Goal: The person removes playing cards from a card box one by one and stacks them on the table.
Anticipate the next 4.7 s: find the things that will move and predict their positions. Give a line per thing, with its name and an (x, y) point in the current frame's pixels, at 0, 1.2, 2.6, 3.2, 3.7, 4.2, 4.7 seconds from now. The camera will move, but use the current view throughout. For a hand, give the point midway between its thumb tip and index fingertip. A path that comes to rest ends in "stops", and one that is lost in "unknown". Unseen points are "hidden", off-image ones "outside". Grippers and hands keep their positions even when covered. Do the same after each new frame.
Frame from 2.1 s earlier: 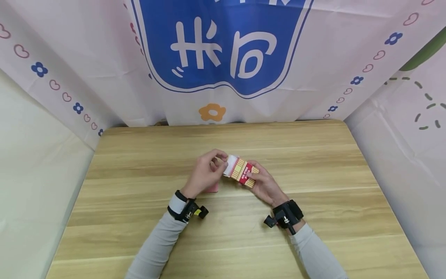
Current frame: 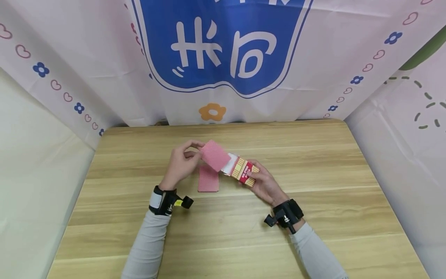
pink-backed playing card: (215, 156) (209, 176) (210, 183) stops
pink-backed playing card: hidden hidden hidden hidden (233, 165) (230, 161) (219, 158)
left hand: (197, 150) (201, 165) (207, 156) (225, 165) (224, 165) (217, 160) (203, 153)

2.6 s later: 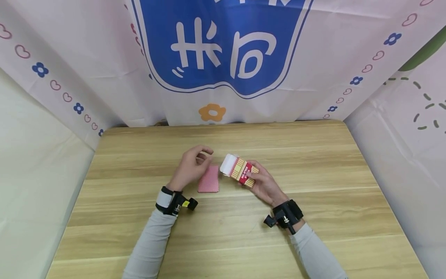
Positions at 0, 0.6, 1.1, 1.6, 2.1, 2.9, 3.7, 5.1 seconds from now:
pink-backed playing card: hidden hidden (233, 165) (230, 161) (220, 158) (208, 173) (209, 177) (211, 183)
left hand: (207, 156) (225, 166) (224, 165) (216, 160) (202, 153) (197, 160) (202, 166) (203, 162)

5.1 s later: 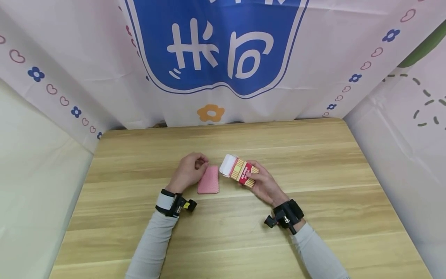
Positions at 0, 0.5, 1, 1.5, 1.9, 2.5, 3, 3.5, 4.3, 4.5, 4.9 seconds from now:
pink-backed playing card: hidden hidden hidden hidden (231, 168) (225, 164) (213, 163) (205, 170) (208, 181) stops
left hand: (202, 163) (220, 163) (225, 170) (224, 172) (222, 171) (208, 162) (198, 152) (192, 158) (198, 167) stops

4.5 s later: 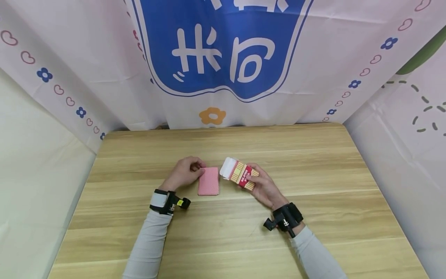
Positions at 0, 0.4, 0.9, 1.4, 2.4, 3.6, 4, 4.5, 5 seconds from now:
pink-backed playing card: hidden hidden hidden hidden (231, 170) (215, 162) (205, 168) (207, 175) (209, 181)
left hand: (199, 169) (200, 170) (196, 161) (219, 165) (222, 174) (198, 155) (194, 154) (197, 162) (199, 167)

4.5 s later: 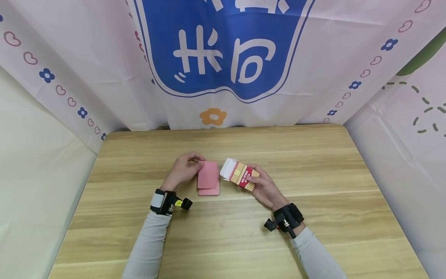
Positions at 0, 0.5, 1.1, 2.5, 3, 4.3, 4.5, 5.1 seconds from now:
pink-backed playing card: (208, 175) (209, 181) (210, 182) (210, 186) stops
pink-backed playing card: hidden hidden hidden hidden hidden (223, 164) (221, 162) (208, 166)
left hand: (198, 162) (199, 168) (201, 172) (218, 165) (225, 172) (205, 160) (203, 158) (196, 153)

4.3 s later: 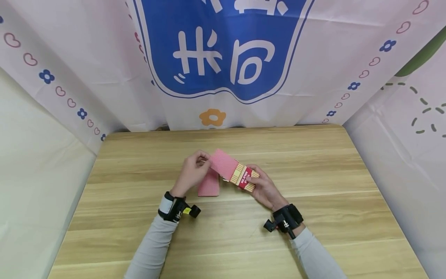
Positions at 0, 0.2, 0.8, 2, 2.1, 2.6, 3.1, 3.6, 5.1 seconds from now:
pink-backed playing card: (223, 164) (220, 162) (207, 166) (209, 181) (209, 182) (209, 182) (209, 188) stops
left hand: (205, 161) (202, 158) (196, 154) (200, 169) (200, 170) (200, 170) (204, 161) (221, 170) (214, 166)

